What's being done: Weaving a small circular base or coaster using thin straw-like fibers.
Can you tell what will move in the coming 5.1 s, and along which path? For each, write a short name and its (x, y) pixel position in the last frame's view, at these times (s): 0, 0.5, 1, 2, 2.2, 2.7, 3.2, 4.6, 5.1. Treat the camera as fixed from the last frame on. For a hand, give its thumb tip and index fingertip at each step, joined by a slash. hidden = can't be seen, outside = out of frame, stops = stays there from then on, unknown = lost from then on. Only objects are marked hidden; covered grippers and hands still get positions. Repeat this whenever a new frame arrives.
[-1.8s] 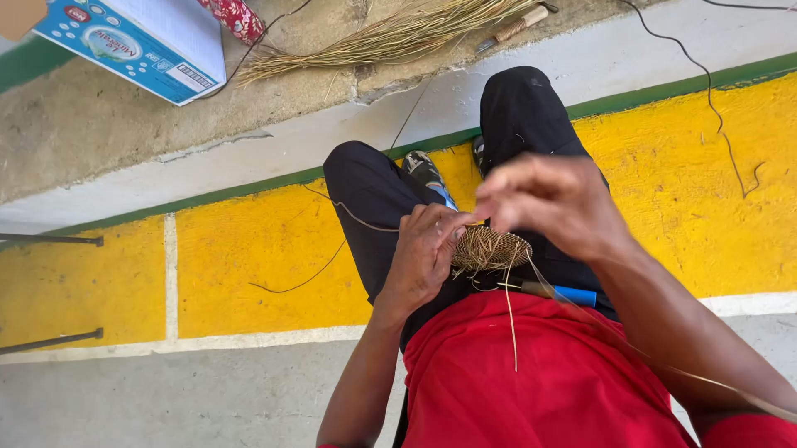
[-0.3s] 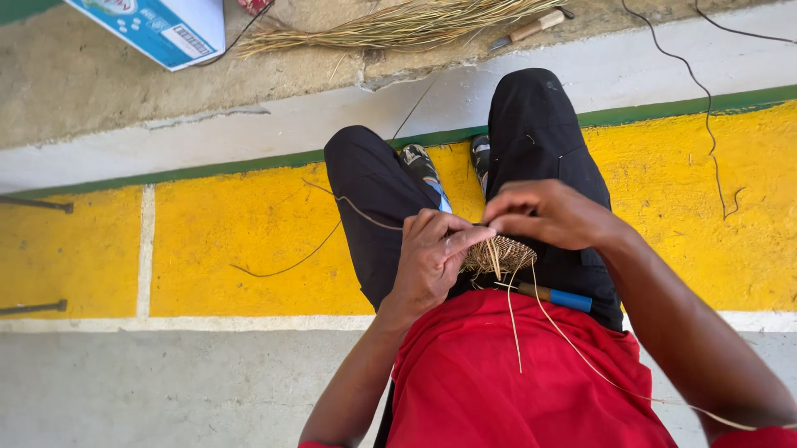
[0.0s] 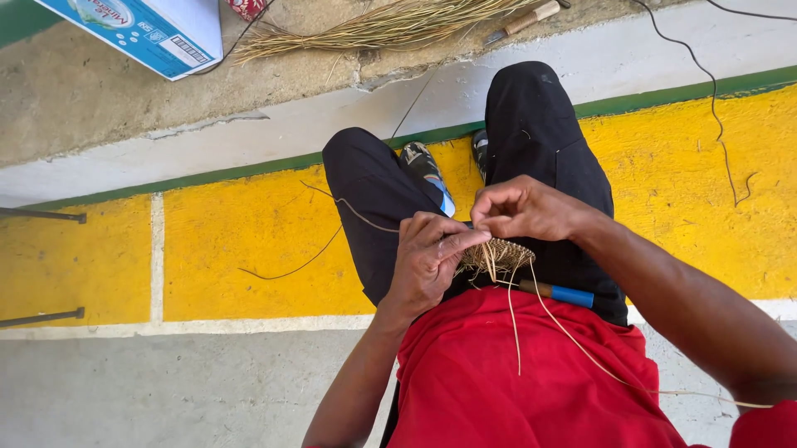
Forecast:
round woven straw coaster: (494, 255) (494, 254) (496, 254) (490, 250) (485, 253) (498, 259) (495, 251) (490, 277) (492, 272)
long thin straw fiber: (613, 377) (631, 375) (648, 359) (595, 374) (597, 375) (618, 390) (633, 371) (669, 390) (678, 382)
left hand: (465, 248)/(486, 235) (471, 238)/(487, 230) (467, 233)/(476, 219) (465, 231)/(478, 217) (464, 231)/(478, 215) (469, 246)/(480, 236) (471, 234)/(479, 227) (441, 305)/(442, 291) (459, 300)/(471, 281)
right hand: (487, 234)/(479, 234) (463, 183)/(483, 192) (462, 170)/(468, 176) (498, 231)/(496, 220) (495, 236)/(485, 229) (486, 238)/(476, 234) (478, 205)/(477, 209) (527, 309)/(514, 296) (535, 295)/(524, 284)

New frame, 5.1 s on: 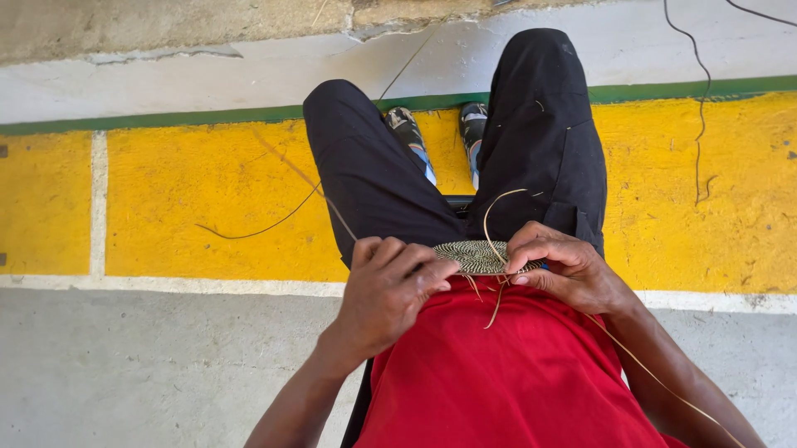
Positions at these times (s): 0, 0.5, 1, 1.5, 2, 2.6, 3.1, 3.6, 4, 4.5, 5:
round woven straw coaster: (479, 258) (481, 256) (490, 235) (500, 237) (492, 240) (492, 240) (487, 242) (495, 243) stops
long thin straw fiber: (654, 377) (641, 362) (610, 340) (630, 355) (616, 378) (605, 370) (607, 370) (632, 347) (643, 350) (643, 351) (631, 369)
left hand: (445, 287)/(459, 266) (459, 271)/(465, 266) (474, 222)/(480, 210) (487, 221)/(487, 217) (474, 222)/(508, 208) (475, 217)/(501, 203) (473, 220)/(500, 206) (469, 225)/(499, 219) (469, 226)/(497, 222) (479, 219)/(489, 206) (483, 222)/(486, 217)
right hand: (519, 282)/(510, 272) (511, 274)/(488, 263) (522, 184)/(510, 193) (508, 189)/(513, 204) (523, 253)/(530, 230) (510, 237)/(511, 225) (505, 235)/(508, 226) (497, 216)/(486, 211) (496, 207)/(486, 203) (520, 141)/(510, 133) (501, 184)/(506, 208)

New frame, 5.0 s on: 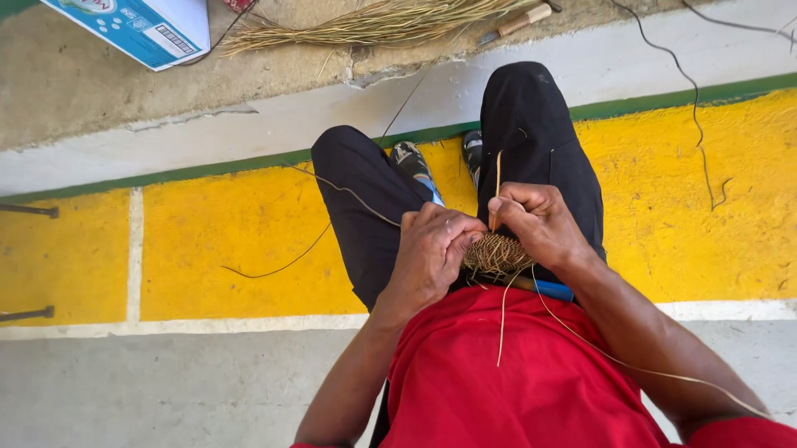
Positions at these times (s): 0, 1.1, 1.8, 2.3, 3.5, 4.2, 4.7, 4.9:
long thin straw fiber: (629, 367) (603, 374) (624, 356) (631, 368) (599, 375) (633, 369) (627, 368) (612, 335)
left hand: (478, 235)/(481, 230) (465, 236)/(494, 219) (475, 243)/(492, 231) (481, 233)/(481, 230) (472, 234)/(492, 224) (477, 242)/(494, 233) (469, 238)/(480, 237) (472, 240)/(481, 236)
right hand: (494, 199)/(501, 222) (506, 237)/(508, 226) (491, 211)/(489, 212) (497, 198)/(495, 206) (504, 242)/(504, 231) (492, 231)/(487, 230) (489, 210)/(492, 220) (502, 210)/(499, 228)

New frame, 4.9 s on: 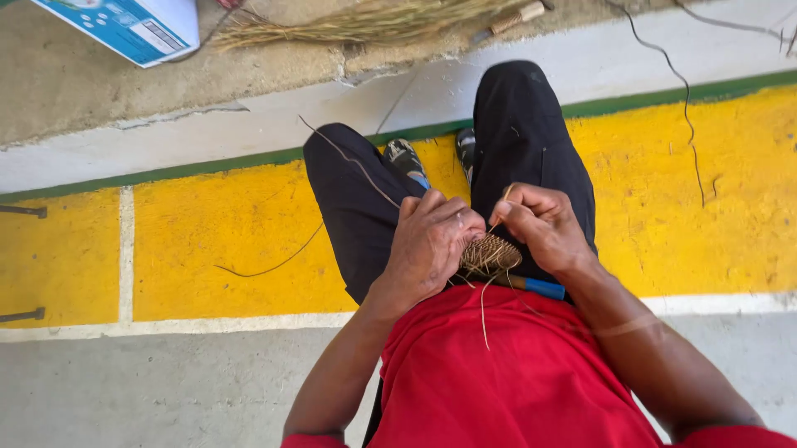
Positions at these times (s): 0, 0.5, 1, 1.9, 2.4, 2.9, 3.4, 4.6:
long thin straw fiber: (610, 331) (611, 349) (602, 350) (628, 330) (609, 339) (612, 334) (601, 347) (619, 337)
left hand: (470, 236)/(479, 232) (466, 234)/(490, 223) (465, 233)/(492, 221) (465, 249)/(496, 236) (472, 235)/(473, 222) (478, 242)/(479, 237) (465, 242)/(494, 227) (467, 258)/(493, 246)
right hand: (501, 207)/(498, 225) (510, 242)/(491, 240) (507, 247)/(510, 239) (492, 239)/(479, 230) (504, 180)/(490, 179) (497, 222)/(498, 235) (501, 251)/(505, 239) (492, 246)/(482, 235)

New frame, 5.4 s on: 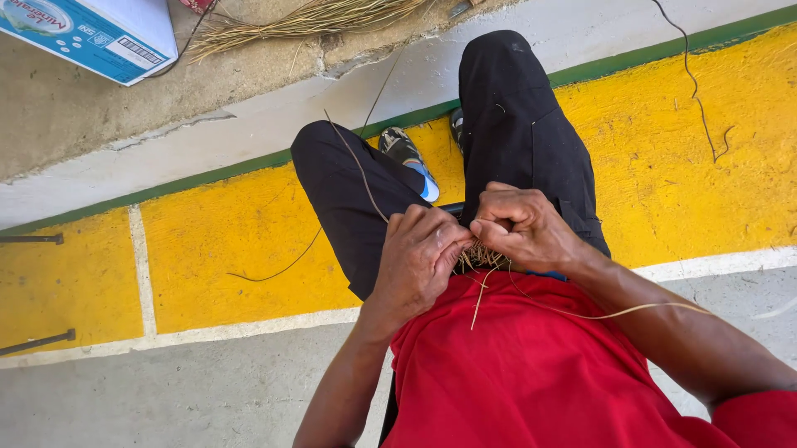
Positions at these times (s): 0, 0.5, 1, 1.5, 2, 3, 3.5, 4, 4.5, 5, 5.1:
round woven straw coaster: (481, 254) (479, 258) (474, 248) (486, 253) (457, 267) (468, 252) (445, 238) (443, 233) (401, 219) (420, 205) (420, 205)
small wooden-handled knife: (466, 6) (466, 6) (466, 6) (466, 6) (466, 6) (466, 6) (466, 6) (466, 6) (484, 69) (507, 148) (496, 158)
long thin straw fiber: (623, 312) (619, 321) (625, 317) (621, 312) (636, 307) (620, 350) (634, 338) (600, 158) (581, 173) (407, 128) (353, 144)
left hand: (469, 245)/(469, 237) (460, 244)/(483, 222) (456, 263)/(443, 228) (477, 265)/(473, 252) (414, 299)/(420, 303) (462, 272)/(450, 245) (415, 232)/(411, 225) (420, 203)/(416, 187) (477, 228)/(473, 206) (451, 202)/(454, 195) (447, 208)/(453, 199)
right hand: (476, 228)/(497, 235) (489, 243)/(481, 232) (481, 243)/(472, 231) (482, 257)/(474, 243) (495, 285)/(478, 276) (486, 250)/(464, 233) (525, 243)/(521, 229) (498, 34)/(486, 30) unknown

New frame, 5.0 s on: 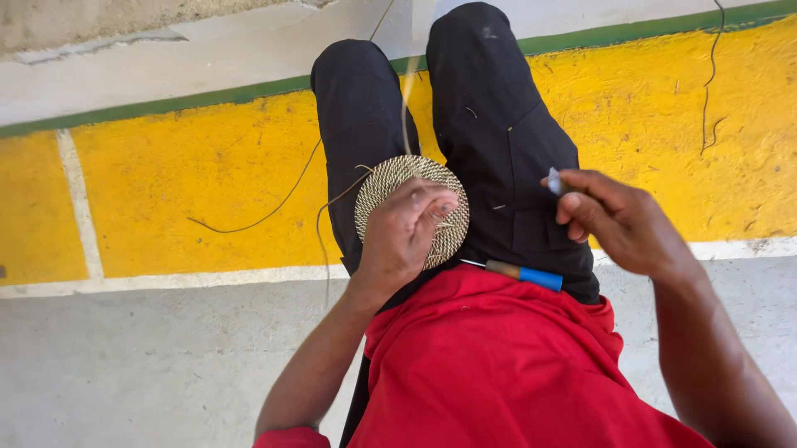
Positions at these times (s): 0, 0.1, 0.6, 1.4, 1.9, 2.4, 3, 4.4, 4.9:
round woven straw coaster: (411, 205) (411, 205) (418, 216) (414, 227) (397, 248) stops
small wooden-handled knife: (560, 185) (549, 203) (503, 277) (493, 262) (472, 253) (457, 247) (523, 251) (487, 284) (505, 268)
long thin straw fiber: (406, 112) (338, 127) (372, 286) (386, 337) (506, 99) (440, 103) (298, 227) (385, 371) (394, 374)
left hand: (451, 206)/(454, 197) (446, 213)/(454, 202) (455, 264)/(456, 243) (477, 294)/(468, 283) (446, 240)/(447, 234) (466, 276)/(457, 277) (406, 263)/(430, 234) (462, 239)/(472, 264) (465, 246)/(476, 269)
right hand: (563, 203)/(551, 182) (543, 218)/(535, 189) (477, 241)/(465, 216) (479, 239)/(466, 213) (473, 239)/(472, 176) (463, 238)/(459, 204) (525, 230)/(517, 192) (500, 240)/(489, 218) (511, 230)/(506, 211)

